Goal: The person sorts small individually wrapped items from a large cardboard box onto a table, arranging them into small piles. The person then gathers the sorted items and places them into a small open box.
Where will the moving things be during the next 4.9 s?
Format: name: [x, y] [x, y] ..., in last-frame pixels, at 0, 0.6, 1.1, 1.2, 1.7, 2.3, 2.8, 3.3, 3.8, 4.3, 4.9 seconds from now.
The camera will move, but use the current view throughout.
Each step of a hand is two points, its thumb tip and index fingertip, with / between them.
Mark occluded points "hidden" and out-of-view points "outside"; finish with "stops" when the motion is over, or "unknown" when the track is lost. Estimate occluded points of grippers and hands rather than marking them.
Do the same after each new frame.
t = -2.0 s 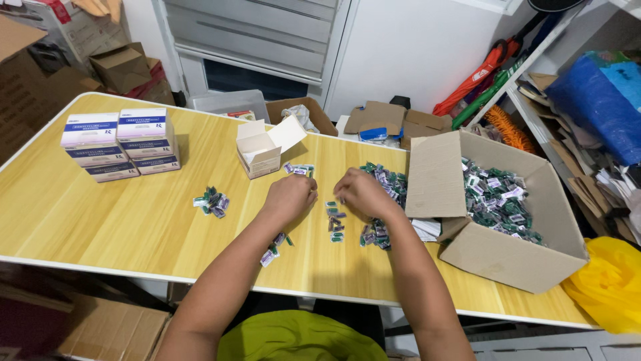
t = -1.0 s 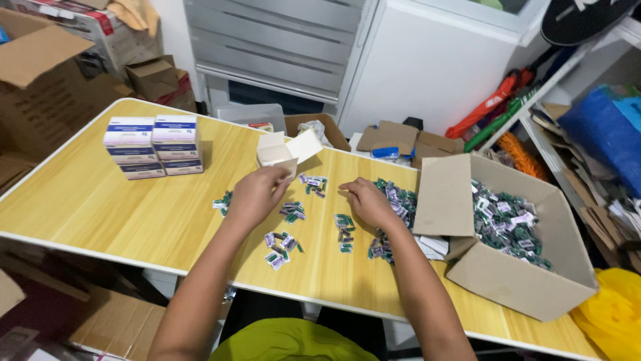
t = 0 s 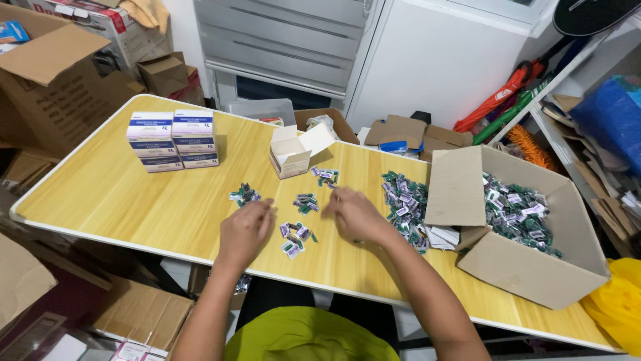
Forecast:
bunch of wrapped green capsules: [306, 203] [305, 203] [305, 204] [307, 207] [316, 220] [300, 233] [306, 223] [312, 214] [358, 189] [385, 161] hidden
small pile of wrapped green capsules: [360, 224] [360, 224] [360, 224] [360, 224] [338, 215] hidden hidden hidden hidden hidden hidden
left hand: [271, 209]/[270, 204] [248, 185]/[231, 169] [306, 204]/[287, 180] [306, 208]/[289, 181] [322, 248]/[308, 200] [301, 201]/[298, 183] [305, 202]/[297, 184] [306, 201]/[299, 189] stops
right hand: [342, 213]/[326, 215] [308, 199]/[292, 196] [312, 188]/[309, 177] [325, 198]/[318, 190] [329, 247]/[338, 202] [292, 258]/[303, 197] [294, 228]/[295, 198] [309, 211]/[312, 201] [349, 188]/[347, 187] [376, 159]/[377, 158] [314, 160]/[307, 155]

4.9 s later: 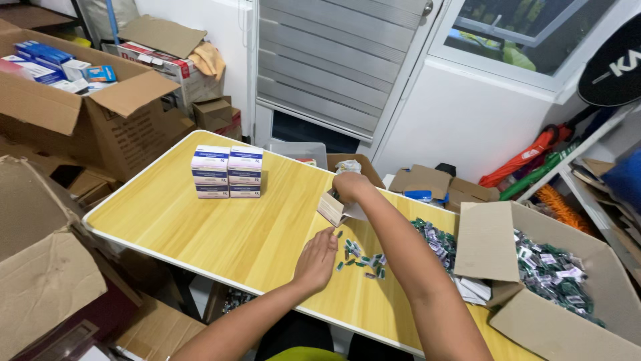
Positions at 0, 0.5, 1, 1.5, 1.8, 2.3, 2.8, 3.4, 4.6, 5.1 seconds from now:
small open white carton: [334, 207] [334, 207] [334, 207] [334, 207] [334, 207] [350, 204] [350, 204] [351, 214] stops
handful of wrapped green capsules: [362, 259] [362, 259] [362, 259] [369, 258] [371, 262] [362, 240] [353, 216] [353, 190] [352, 207] [352, 207]
left hand: [333, 237]/[330, 229] [336, 238]/[331, 228] [359, 255]/[332, 225] [384, 288]/[364, 233] [383, 272]/[379, 242] [379, 255]/[375, 249] [369, 209]/[363, 211] [366, 191]/[360, 191] [351, 257]/[353, 241] [346, 252]/[340, 252]
right hand: [342, 199]/[336, 194] [325, 178]/[328, 185] [374, 184]/[373, 181] [378, 250]/[372, 245] [389, 238]/[386, 233] [378, 211]/[383, 200] [370, 221]/[371, 214] [368, 218]/[369, 214] [380, 210]/[386, 202] [365, 263]/[356, 250]

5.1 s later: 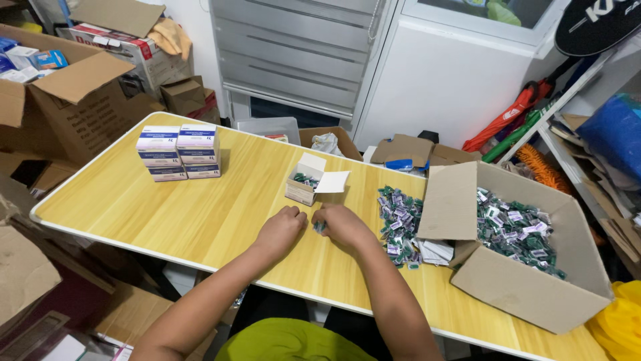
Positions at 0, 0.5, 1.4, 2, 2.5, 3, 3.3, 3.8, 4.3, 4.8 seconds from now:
small open white carton: [306, 182] [306, 182] [292, 177] [296, 172] [297, 171] [295, 163] [277, 140] [278, 156] stops
few wrapped green capsules: [319, 227] [320, 228] [308, 162] hidden hidden hidden hidden hidden hidden hidden
left hand: [304, 225]/[298, 225] [295, 227]/[295, 224] [293, 186]/[291, 158] [296, 193]/[294, 179] [298, 189]/[294, 176] [292, 188]/[288, 175] [283, 166]/[276, 141] [372, 207]/[370, 194] [354, 202]/[350, 195] [338, 210]/[341, 202]
right hand: [325, 234]/[315, 222] [322, 234]/[319, 226] [305, 169]/[306, 162] [309, 208]/[307, 208] [317, 188]/[314, 180] [384, 175]/[385, 164] [458, 191]/[459, 180] [427, 206]/[424, 201] [387, 212]/[384, 203] [374, 212]/[369, 204]

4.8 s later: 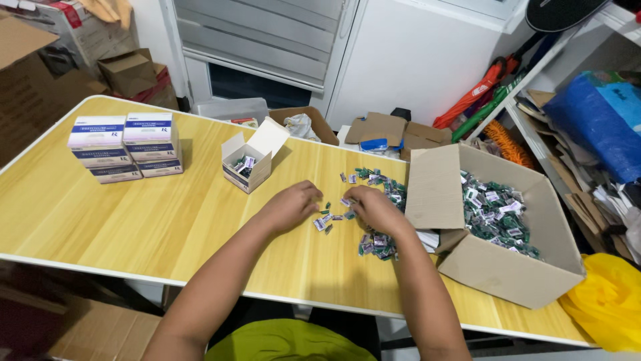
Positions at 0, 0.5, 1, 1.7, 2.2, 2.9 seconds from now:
loose green and white capsule packets: [329, 218] [320, 219] [299, 221] [296, 224] [298, 223] [315, 210]
left hand: [316, 209]/[318, 200] [313, 235]/[320, 212] [299, 232]/[294, 218] [295, 214]/[288, 215] [310, 208]/[312, 206] [319, 215]/[316, 208]
right hand: [353, 208]/[347, 199] [348, 206]/[345, 203] [326, 222]/[323, 219] [325, 230]/[330, 225] [331, 211]/[335, 207] [340, 203]/[340, 200]

